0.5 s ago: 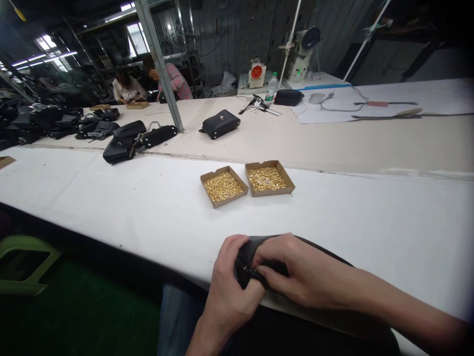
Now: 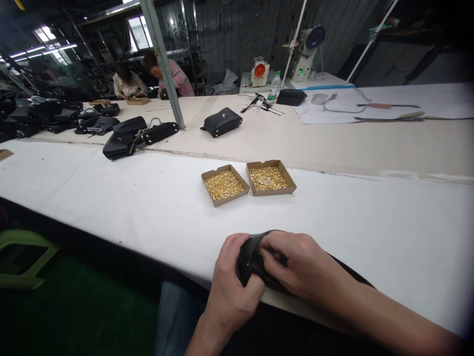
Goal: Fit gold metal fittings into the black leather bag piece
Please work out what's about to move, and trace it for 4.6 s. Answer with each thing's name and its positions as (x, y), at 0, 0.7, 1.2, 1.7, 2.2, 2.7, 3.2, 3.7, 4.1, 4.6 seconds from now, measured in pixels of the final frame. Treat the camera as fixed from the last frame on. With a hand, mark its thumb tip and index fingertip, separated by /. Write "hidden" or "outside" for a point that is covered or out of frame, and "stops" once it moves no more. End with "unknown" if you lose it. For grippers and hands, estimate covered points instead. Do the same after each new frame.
black leather bag piece: (304, 295) (299, 295) (309, 307) (311, 300) (305, 304) (301, 303) stops
small gold metal fitting: (255, 262) (263, 255) hidden hidden hidden hidden (246, 273) stops
left hand: (253, 275)/(254, 241) (265, 268)/(257, 242) (265, 252)/(276, 241) (258, 253)/(255, 240) (251, 274)/(250, 273) (246, 282)/(252, 274) (247, 287)/(246, 275) (244, 285)/(251, 276) (244, 283)/(251, 276) (243, 281)/(247, 275)
right hand: (266, 253)/(265, 263) (266, 250)/(262, 259) (272, 246)/(266, 256) (277, 246)/(275, 259) (263, 254)/(270, 272) (256, 266)/(265, 275) (255, 271)/(266, 279) (250, 271)/(258, 277) (252, 272)/(259, 276) (257, 279)/(257, 280)

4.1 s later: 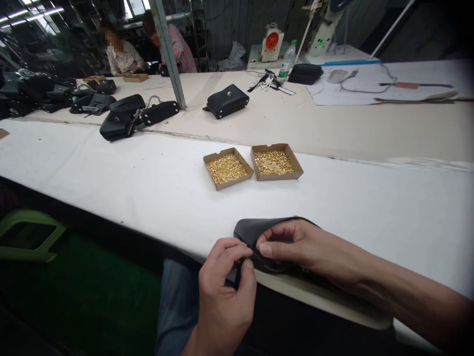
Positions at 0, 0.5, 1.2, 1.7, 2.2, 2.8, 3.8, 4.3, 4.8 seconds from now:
black leather bag piece: (304, 281) (304, 282) (314, 280) (311, 280) (321, 279) (315, 269) (296, 259) (264, 248) (244, 245)
small gold metal fitting: (250, 253) (251, 253) (254, 252) (251, 253) (257, 255) (256, 250) (257, 245) (239, 248) (237, 249)
left hand: (246, 262)/(254, 256) (245, 261)/(250, 255) (248, 252)/(249, 249) (248, 250)/(248, 247) (254, 250)/(245, 244) (251, 247)/(247, 243) (250, 255)/(255, 248) (240, 275)/(238, 252) (237, 279)/(235, 254)
right hand: (256, 252)/(261, 257) (260, 259)/(259, 260) (270, 251)/(267, 261) (276, 254)/(266, 258) (283, 250)/(283, 258) (275, 244)/(274, 252) (264, 238)/(263, 249) (269, 245)/(277, 250) unknown

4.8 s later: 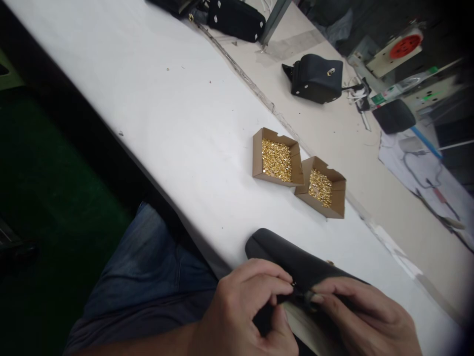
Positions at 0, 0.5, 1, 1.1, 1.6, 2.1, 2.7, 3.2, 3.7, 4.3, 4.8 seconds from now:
left hand: (272, 314)/(299, 297) (272, 313)/(299, 293) (276, 314)/(300, 291) (276, 314)/(299, 289) (277, 317)/(296, 291) (283, 313)/(301, 295) (283, 311)/(304, 300) (284, 313)/(300, 302) (286, 315)/(299, 299) (287, 311)/(300, 303) (285, 310)/(304, 300)

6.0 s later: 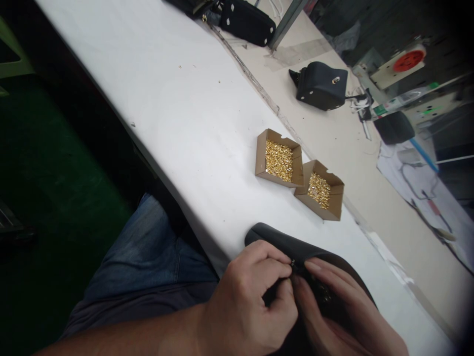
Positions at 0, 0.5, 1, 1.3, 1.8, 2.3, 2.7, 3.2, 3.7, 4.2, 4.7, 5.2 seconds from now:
left hand: (286, 282)/(301, 281) (287, 282)/(304, 281) (286, 284)/(303, 280) (286, 285)/(302, 280) (284, 285)/(301, 280) (282, 288)/(296, 280) (281, 284)/(301, 278) (277, 284)/(303, 281) (279, 283)/(300, 280) (281, 291)/(295, 281) (283, 286)/(301, 287) (280, 279)/(292, 271)
right hand: (302, 275)/(308, 266) (305, 272)/(310, 265) (303, 274)/(309, 266) (304, 274)/(310, 267) (320, 273)/(311, 271) (304, 280)/(298, 275) (305, 278)/(299, 267) (298, 274)/(297, 268) (305, 272)/(310, 275) (307, 285)/(305, 267) (302, 291)/(302, 269) (298, 290)/(303, 268)

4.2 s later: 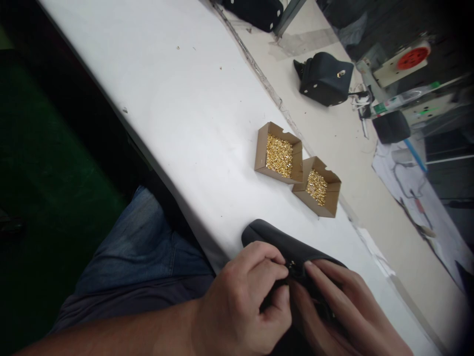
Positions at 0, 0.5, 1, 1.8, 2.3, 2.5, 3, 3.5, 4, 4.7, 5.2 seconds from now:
small gold metal fitting: (291, 264) (291, 263) hidden hidden (287, 273) (286, 274) (288, 275) (288, 273) (286, 271) stops
left hand: (279, 289)/(295, 280) (282, 284)/(301, 287) (278, 277)/(292, 269) (284, 281)/(286, 294) (281, 282)/(289, 289) (279, 282)/(289, 290) (274, 284)/(291, 291) (276, 283)/(293, 286) (275, 280)/(294, 286) (277, 281)/(292, 284) (270, 284)/(288, 282)
right hand: (304, 282)/(305, 265) (298, 288)/(302, 267) (295, 286)/(303, 266) (302, 287)/(303, 277) (304, 279)/(312, 296) (306, 283)/(302, 287) (300, 291)/(294, 278) (299, 292)/(298, 278) (294, 276)/(289, 267) (304, 290)/(300, 280) (295, 281)/(294, 274)

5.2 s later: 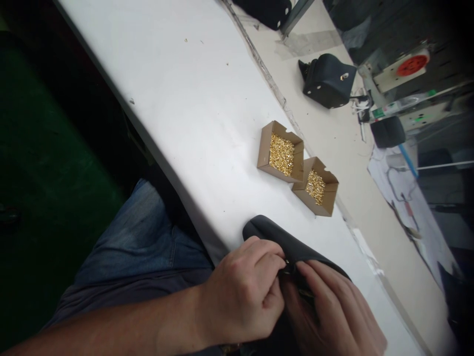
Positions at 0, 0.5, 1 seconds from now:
left hand: (273, 275)/(290, 273) (273, 272)/(286, 273) (277, 269)/(288, 259)

